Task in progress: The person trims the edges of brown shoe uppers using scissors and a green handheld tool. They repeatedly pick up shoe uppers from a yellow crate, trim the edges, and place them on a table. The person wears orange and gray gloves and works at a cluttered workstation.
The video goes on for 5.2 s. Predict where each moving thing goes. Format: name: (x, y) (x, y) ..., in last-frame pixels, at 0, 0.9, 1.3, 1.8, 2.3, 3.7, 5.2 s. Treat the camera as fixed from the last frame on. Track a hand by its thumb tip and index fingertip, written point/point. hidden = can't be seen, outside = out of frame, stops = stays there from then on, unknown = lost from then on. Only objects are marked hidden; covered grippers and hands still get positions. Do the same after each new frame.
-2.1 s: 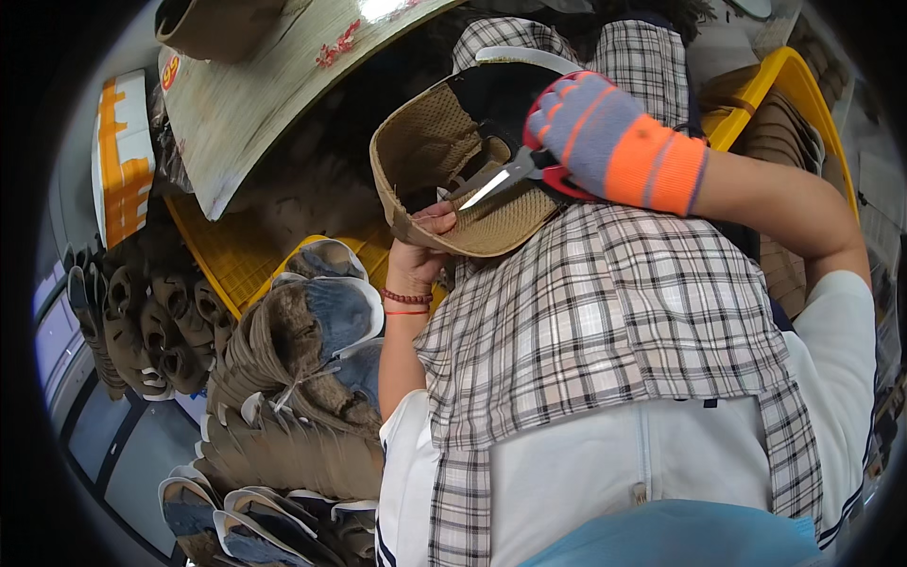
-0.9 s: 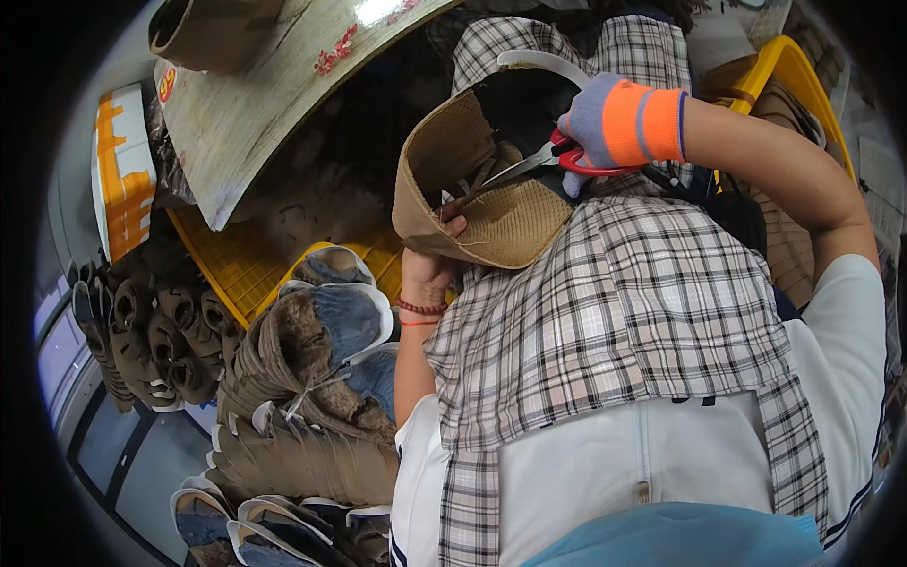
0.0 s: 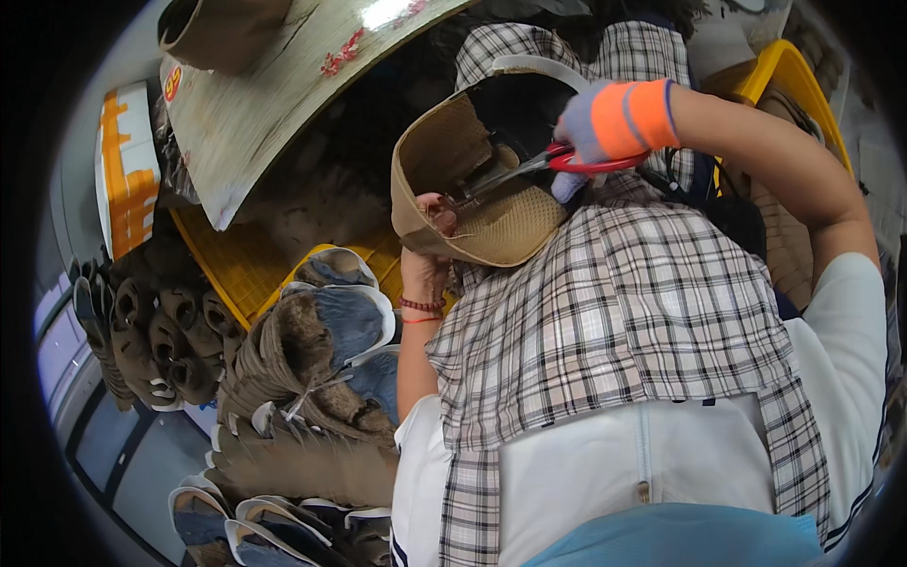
red-handled scissors: (539, 163) (501, 141) (493, 141) (558, 121) (564, 57) (624, 63) (531, 115)
brown shoe upper: (486, 167) (490, 156) (490, 155) (490, 142) (489, 128) (198, 58) (198, 58)
left hand: (445, 214)/(443, 198) (415, 163)/(414, 137) (424, 164)/(419, 144) (420, 154)/(417, 134) (418, 159)/(415, 140) unknown
right hand: (566, 194)/(588, 152) (541, 141)/(574, 149) (497, 154)/(567, 154) (577, 153)/(593, 149) (551, 62)/(573, 75) (614, 97)/(599, 83) (564, 118)/(549, 85)

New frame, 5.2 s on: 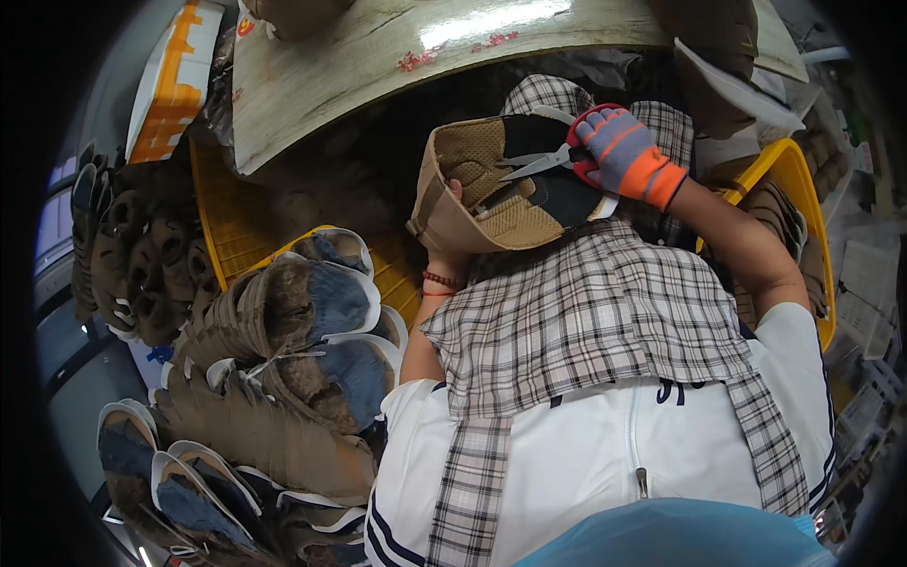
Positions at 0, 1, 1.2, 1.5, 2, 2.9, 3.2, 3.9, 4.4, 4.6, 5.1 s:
red-handled scissors: (558, 157) (556, 159) (556, 155) (583, 171) (580, 220) (584, 212) (577, 221) (584, 222) (579, 224) (580, 228) (576, 182)
brown shoe upper: (503, 181) (507, 181) (510, 183) (501, 182) (509, 208) (509, 208) (510, 205) (510, 205) (509, 205) (509, 205) (503, 199)
left hand: (453, 183)/(456, 164) (467, 193)/(461, 173) (465, 183)/(469, 166) (445, 217)/(456, 212) (475, 248)/(464, 230) (477, 249)/(466, 233) (479, 246)/(467, 234) (479, 247)/(467, 237) (478, 246)/(467, 235) (477, 246)/(468, 236) (464, 245)/(470, 238)
right hand: (585, 167)/(580, 137) (577, 167)/(577, 143) (576, 165)/(577, 140) (598, 186)/(598, 157) (606, 229)/(598, 201) (603, 225)/(600, 197) (603, 230)/(598, 203) (613, 230)/(610, 207) (608, 222)/(610, 201) (605, 222)/(611, 206) (602, 201)/(599, 176)

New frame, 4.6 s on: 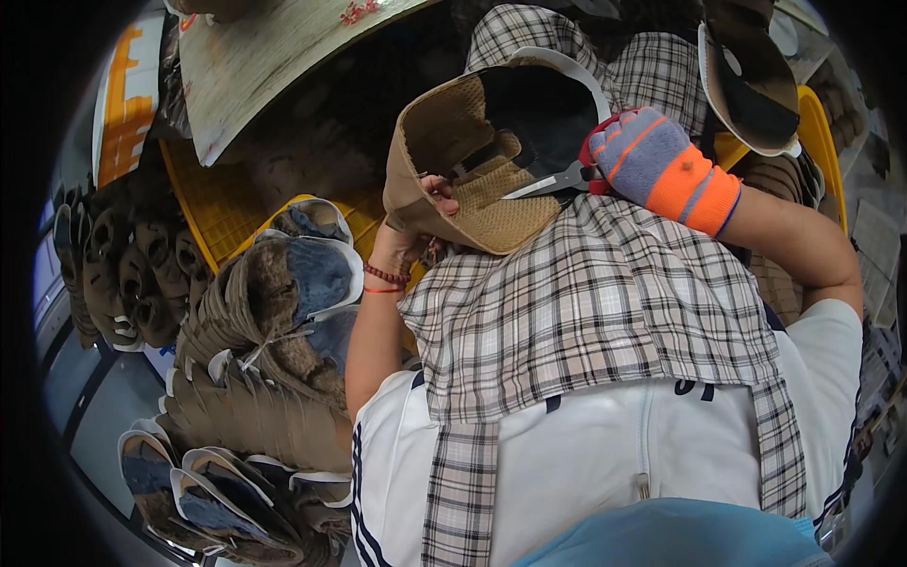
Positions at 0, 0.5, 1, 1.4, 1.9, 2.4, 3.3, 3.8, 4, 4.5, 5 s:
red-handled scissors: (572, 176) (566, 123) (525, 135) (507, 159) (504, 158) (554, 140) (537, 150) (507, 161) (505, 160) (518, 136) (500, 132)
brown shoe upper: (489, 153) (483, 146) (470, 148) (472, 149) (472, 148) (480, 155) (478, 155) (474, 155) (474, 153) (481, 151) (484, 157)
left hand: (457, 202)/(446, 192) (443, 202)/(451, 192) (442, 198)/(455, 186) (442, 197)/(441, 187) (441, 196)/(439, 187) (451, 205)/(451, 184) (450, 202)/(450, 183) (448, 201)/(447, 180) (449, 201)/(447, 182) (408, 154)/(418, 136) (408, 160)/(416, 146)
right hand: (602, 168)/(609, 149) (597, 144)/(592, 115) (568, 130)/(555, 105) (545, 148)/(540, 131) (546, 156)/(546, 141) (582, 173)/(586, 117) (561, 187)/(576, 129) (534, 202)/(560, 150) (532, 186)/(557, 151) (552, 147)/(600, 157) (538, 133)/(570, 149)

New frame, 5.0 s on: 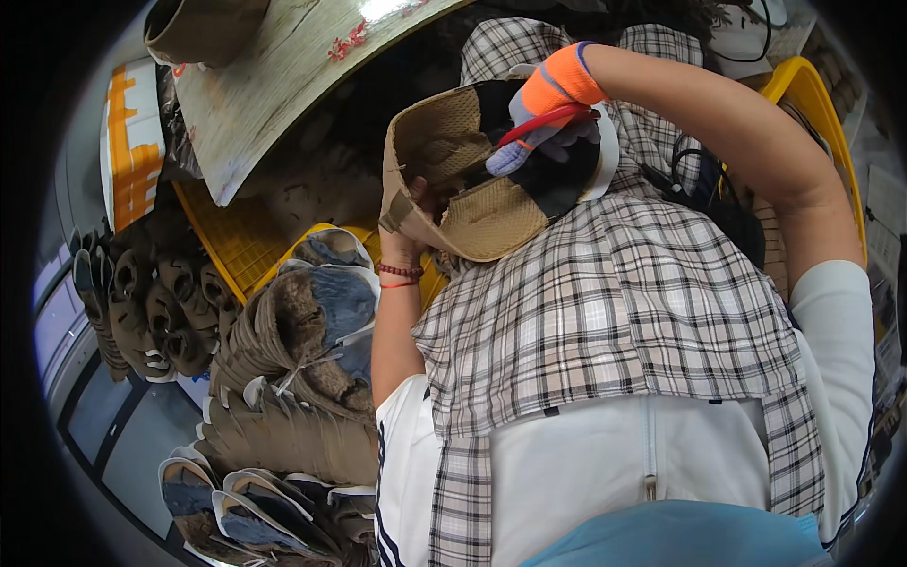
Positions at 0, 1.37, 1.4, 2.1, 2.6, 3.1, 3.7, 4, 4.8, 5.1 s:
red-handled scissors: (496, 147) (515, 169) (518, 164) (583, 88) (696, 66) hidden hidden hidden hidden hidden
brown shoe upper: (489, 170) (488, 165) (488, 164) (104, 245) (176, 34) hidden hidden hidden hidden hidden
left hand: (413, 185)/(420, 169) (416, 172)/(419, 164) (419, 174)/(421, 165) (102, 295)/(81, 266) unknown
right hand: (533, 144)/(568, 155) (529, 194)/(569, 157) (533, 194)/(574, 160) (554, 98)/(569, 97) (658, 92)/(676, 86) unknown

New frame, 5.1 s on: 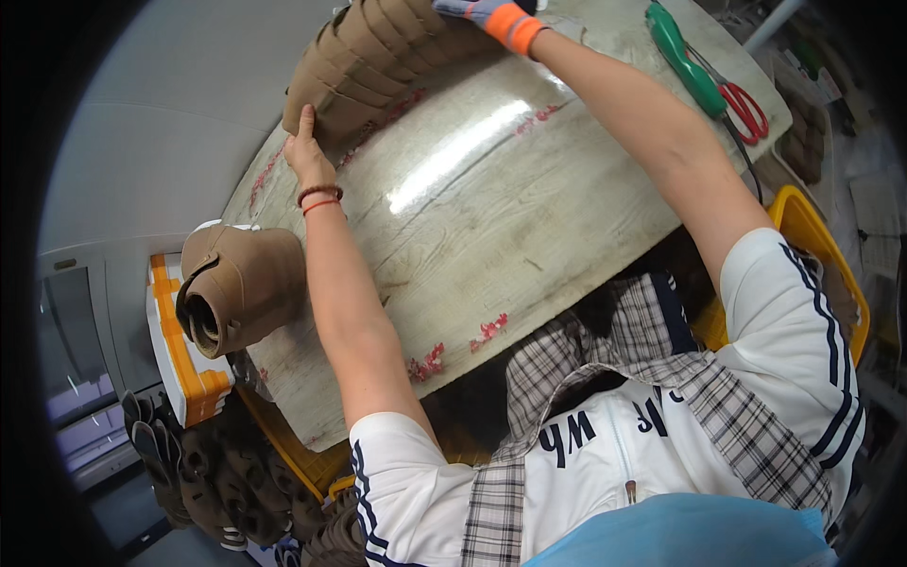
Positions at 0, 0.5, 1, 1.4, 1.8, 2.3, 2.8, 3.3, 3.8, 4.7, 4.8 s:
brown shoe upper: hidden (671, 224) (657, 227) (650, 235) (559, 254) (487, 153) (487, 157) (489, 158) (494, 156) (216, 338) (167, 353)
long stack of brown shoe uppers: (380, 60) (415, 34) (415, 34) (415, 34) (415, 34) (400, 75) (399, 76) (409, 66) (395, 72) stops
left hand: (307, 105)/(307, 108) (428, 307)/(428, 288) (508, 316)/(515, 306) (511, 277)/(534, 264) (461, 236)/(469, 226) (344, 146)/(347, 118) (352, 113)/(372, 86) (394, 82)/(412, 61) (334, 148)/(334, 138) (254, 444)/(209, 458) (222, 452)/(190, 448)
right hand: (439, 5)/(445, 4) (670, 256)/(671, 272) (662, 231)/(665, 218) (709, 289)/(704, 277) (633, 244)/(621, 252) (574, 182)/(561, 177) (572, 186)/(562, 176) (574, 184)/(562, 176) (597, 179)/(570, 175) (293, 383)/(260, 376) (242, 378)/(215, 366)

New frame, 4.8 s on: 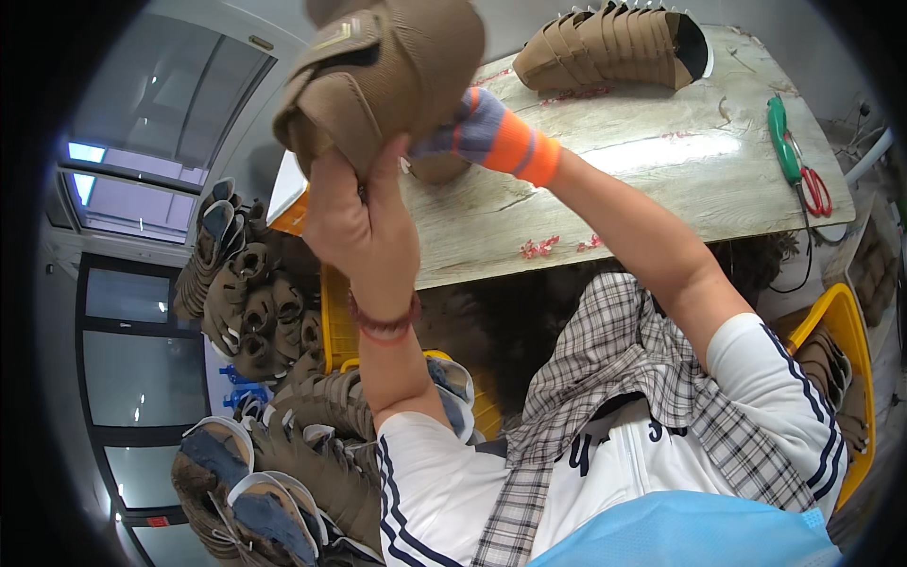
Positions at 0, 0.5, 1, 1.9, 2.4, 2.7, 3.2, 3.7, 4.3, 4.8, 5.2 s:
brown shoe upper: (383, 74) (428, 112) (378, 170) hidden hidden hidden hidden hidden hidden hidden hidden
stack of brown shoe uppers: (437, 164) (437, 164) (416, 133) (468, 136) stops
short stack of brown shoe uppers: hidden hidden hidden (837, 482) (837, 482) (824, 486) (831, 483) (840, 462) (859, 466) (758, 201) (661, 144)
left hand: (385, 138)/(364, 114) (445, 98)/(421, 106) (386, 203)/(377, 190) (451, 242)/(433, 235) (588, 243)/(593, 233) (583, 240)/(591, 230) (580, 229)/(584, 218) (564, 232)/(564, 219) (589, 240)/(594, 223) (703, 262)/(705, 230) (458, 186)/(443, 181)
right hand: (420, 135)/(403, 116) (496, 130)/(504, 138) (442, 143)/(442, 148) (761, 250)/(760, 236) (808, 483)/(802, 484) (821, 507)/(817, 514) (814, 488)/(821, 476) (843, 439)/(843, 441) (847, 475)/(843, 476) (746, 233)/(748, 200) (704, 134)/(703, 120)

